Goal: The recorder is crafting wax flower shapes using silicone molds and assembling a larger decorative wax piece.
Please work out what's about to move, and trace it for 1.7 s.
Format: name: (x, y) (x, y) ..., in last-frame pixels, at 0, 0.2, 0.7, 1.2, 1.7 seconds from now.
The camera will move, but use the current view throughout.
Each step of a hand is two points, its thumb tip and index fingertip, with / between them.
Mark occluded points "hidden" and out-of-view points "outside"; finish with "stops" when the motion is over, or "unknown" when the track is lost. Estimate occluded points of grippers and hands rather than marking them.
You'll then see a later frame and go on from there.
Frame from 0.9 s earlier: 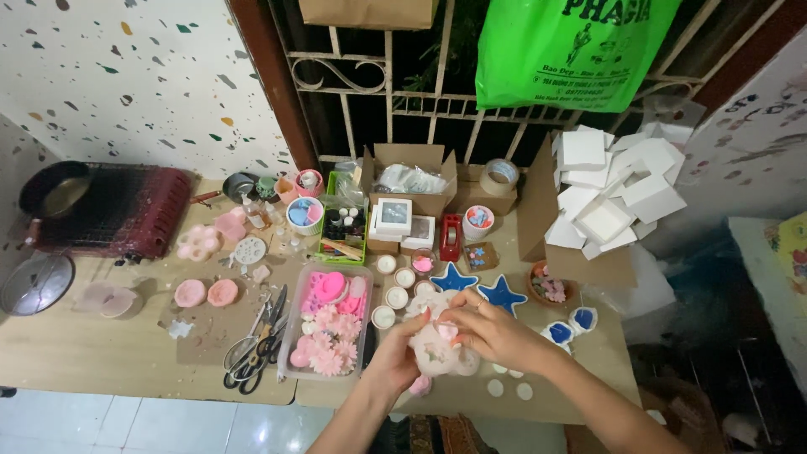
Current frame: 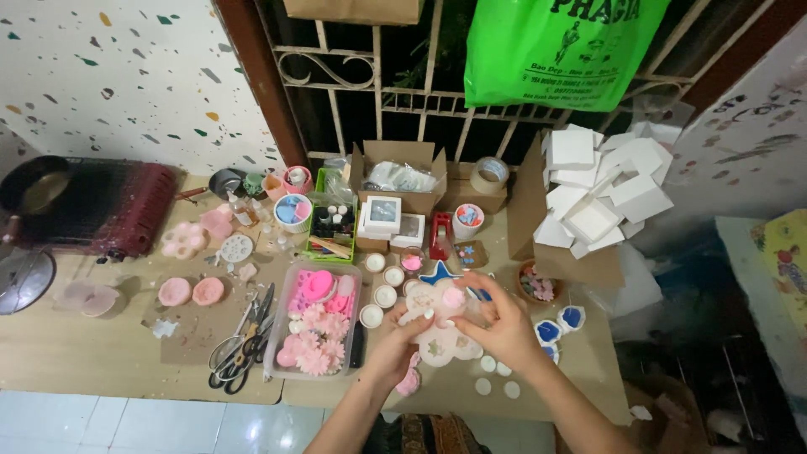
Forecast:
translucent multi-cavity silicone flower mold: (436, 325) (439, 320) (421, 326) (389, 327) (361, 339)
thin wooden stick: hidden (461, 266) (477, 266) (488, 288) (496, 304)
left hand: (429, 316)/(431, 304) (431, 315)/(433, 303) (410, 321)/(414, 317) (362, 333)/(371, 324) (328, 348)/(345, 336)
right hand: (458, 322)/(467, 273) (459, 324)/(469, 281) (462, 305)/(468, 288) (518, 289)/(535, 290) (484, 323)/(487, 329)

